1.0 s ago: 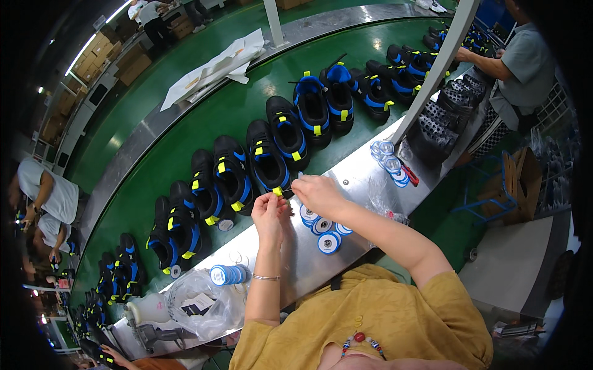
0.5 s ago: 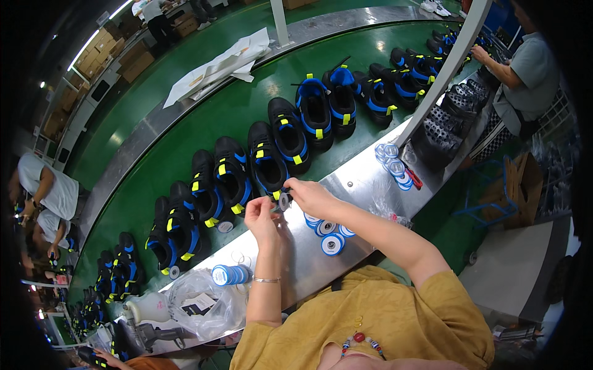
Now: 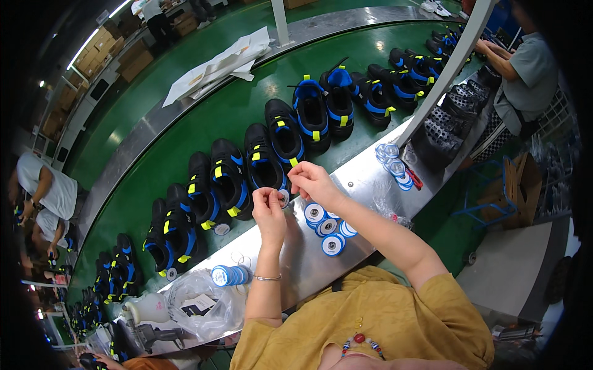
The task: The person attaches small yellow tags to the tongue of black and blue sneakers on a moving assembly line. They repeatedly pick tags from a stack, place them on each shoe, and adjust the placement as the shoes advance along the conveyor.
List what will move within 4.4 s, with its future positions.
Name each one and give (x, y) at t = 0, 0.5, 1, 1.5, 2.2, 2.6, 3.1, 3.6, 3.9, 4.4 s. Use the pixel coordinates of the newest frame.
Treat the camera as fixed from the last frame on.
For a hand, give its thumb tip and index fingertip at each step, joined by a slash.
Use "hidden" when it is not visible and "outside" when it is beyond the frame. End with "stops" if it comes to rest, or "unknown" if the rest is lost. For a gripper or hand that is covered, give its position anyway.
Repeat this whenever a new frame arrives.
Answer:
black and blue sneaker: (311, 113) (311, 113) (311, 113) (311, 113) (311, 113) (322, 106) (341, 99) (342, 107) stops
black and blue sneaker: (339, 102) (339, 102) (339, 102) (339, 102) (340, 88) (360, 86) (375, 93) (371, 103) stops
round blue and white tag: (283, 198) (279, 203) (277, 201) (275, 204) hidden hidden (270, 217) stops
round blue and white tag: (314, 213) (314, 213) (314, 213) (314, 213) (314, 213) (314, 213) (314, 213) (314, 213) (314, 213) (319, 199)
thin clear plastic tag fastener: hidden hidden hidden hidden hidden hidden hidden hidden (381, 155) (383, 175)
left hand: (274, 191)/(274, 192) (263, 193)/(264, 191) (268, 196)/(261, 183) (268, 198)/(259, 184) (313, 159)/(307, 139) (339, 132)/(336, 119) (366, 125)/(356, 115) (364, 176)/(364, 167) (395, 215)/(398, 202) (341, 210)/(337, 205)
right hand: (292, 177)/(289, 177) (274, 186)/(275, 186) (271, 189)/(270, 191) (271, 196)/(271, 194) (325, 115)/(325, 103) (361, 112)/(354, 103) (379, 128)/(375, 115) (370, 172)/(366, 166) (384, 155)/(379, 153) (387, 177)/(383, 176)

